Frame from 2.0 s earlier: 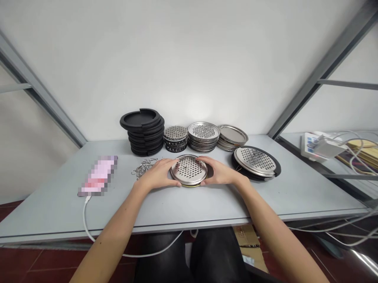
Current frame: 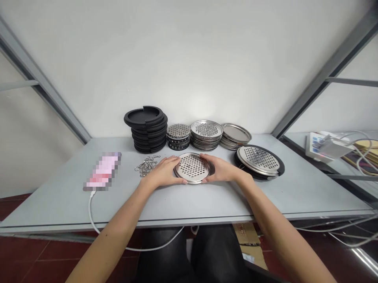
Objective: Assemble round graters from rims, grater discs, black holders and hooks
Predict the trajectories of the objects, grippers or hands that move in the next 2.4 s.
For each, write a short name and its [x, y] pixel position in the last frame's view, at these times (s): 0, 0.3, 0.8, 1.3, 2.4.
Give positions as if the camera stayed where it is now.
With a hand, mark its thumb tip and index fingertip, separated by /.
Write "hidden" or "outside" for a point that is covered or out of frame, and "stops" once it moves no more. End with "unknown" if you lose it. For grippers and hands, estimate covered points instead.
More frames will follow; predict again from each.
white charging cable: [141, 250] [141, 250] [138, 246] [133, 241] [131, 247]
left hand: [188, 184]/[183, 159] [186, 184]/[182, 160] [97, 196]/[86, 204] [95, 189]/[88, 197] [96, 189]/[90, 195]

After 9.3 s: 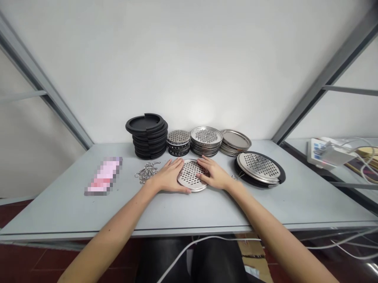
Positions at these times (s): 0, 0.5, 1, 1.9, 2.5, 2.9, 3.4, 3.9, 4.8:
perforated silver grater lid: [193, 175] [191, 172] [190, 172] [192, 159] [194, 162] [191, 163] [196, 165] [191, 167] [197, 170]
left hand: [190, 194]/[186, 161] [188, 190]/[184, 163] [186, 192]/[182, 164] [181, 168]/[182, 164] [179, 167]/[183, 160] [180, 170]/[181, 158] [180, 173]/[182, 161] [161, 169]/[171, 163] [187, 180]/[187, 166]
right hand: [197, 176]/[196, 162] [198, 173]/[196, 160] [195, 187]/[195, 162] [204, 167]/[203, 155] [207, 166]/[205, 157] [207, 166]/[203, 161] [203, 176]/[203, 168] [203, 180]/[194, 173] [197, 176]/[194, 166]

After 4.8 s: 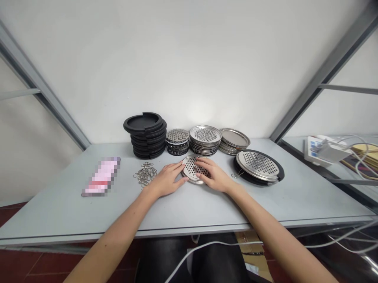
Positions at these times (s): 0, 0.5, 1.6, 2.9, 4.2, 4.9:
perforated silver grater lid: [197, 169] [202, 170] [202, 171] [203, 170] [205, 171] [206, 160]
black round plastic holder: [143, 123] [143, 123] [144, 122] [181, 157] [177, 166] [179, 172]
left hand: [186, 179]/[186, 165] [174, 172]/[169, 162] [162, 130]/[157, 127] [168, 172]/[173, 170] [172, 180]/[177, 174] [173, 186]/[181, 181]
right hand: [197, 175]/[193, 164] [203, 170]/[199, 166] [203, 170]/[199, 165] [204, 170]/[200, 163] [198, 190]/[194, 159] [211, 167]/[205, 158]

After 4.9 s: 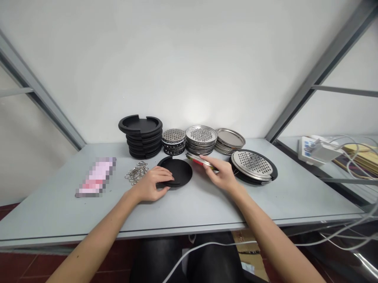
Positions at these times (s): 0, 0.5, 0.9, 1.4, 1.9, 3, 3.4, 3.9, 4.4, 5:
perforated silver grater lid: [201, 160] [192, 170] [192, 170] [187, 171] [186, 171] [187, 166] [187, 167] [186, 166] [184, 169] [183, 169]
black round plastic holder: [174, 172] [175, 173] [176, 172] [178, 172] [180, 173] [185, 169] [184, 170] [185, 169] [182, 172] [182, 172]
left hand: [168, 186]/[176, 181] [169, 188]/[176, 171] [173, 186]/[175, 168] [176, 187]/[179, 172] [175, 187]/[174, 163] [178, 180]/[175, 153] [178, 182]/[175, 154] [178, 182]/[176, 156] [177, 184]/[177, 158] [176, 190]/[178, 161]
right hand: [206, 167]/[200, 158] [190, 190]/[183, 180] [196, 169]/[194, 163] [193, 172]/[191, 160] [192, 187]/[190, 162] [196, 179]/[196, 156] [196, 180]/[194, 160] [195, 181]/[195, 157] [195, 183]/[193, 160] [193, 184]/[192, 160]

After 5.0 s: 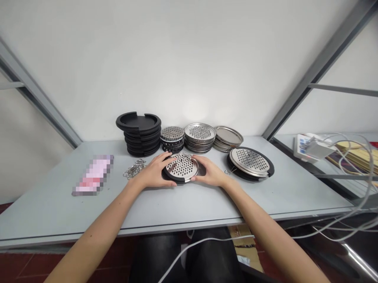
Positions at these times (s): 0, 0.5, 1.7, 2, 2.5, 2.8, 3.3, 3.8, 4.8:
perforated silver grater lid: [181, 167] [182, 168] [183, 166] [184, 158] hidden hidden hidden hidden hidden
gold-rimmed round base with grater disc: hidden hidden hidden [186, 162] [191, 144] [192, 159] [193, 184] [190, 183] [189, 183]
black round plastic holder: [180, 170] [181, 171] [182, 171] [178, 164] [185, 159] [187, 164] [183, 171] stops
left hand: [175, 187]/[177, 159] [180, 188]/[181, 161] [181, 186]/[182, 160] [171, 164]/[179, 157] [173, 163]/[171, 146] [180, 178]/[175, 150] [178, 194]/[177, 158] [175, 190]/[175, 160] [175, 171]/[175, 158]
right hand: [192, 181]/[191, 157] [191, 179]/[189, 159] [189, 179]/[188, 159] [195, 167]/[194, 153] [200, 158]/[199, 155] [201, 156]/[199, 159] [195, 165]/[198, 169] [193, 174]/[191, 160] [191, 177]/[189, 161]

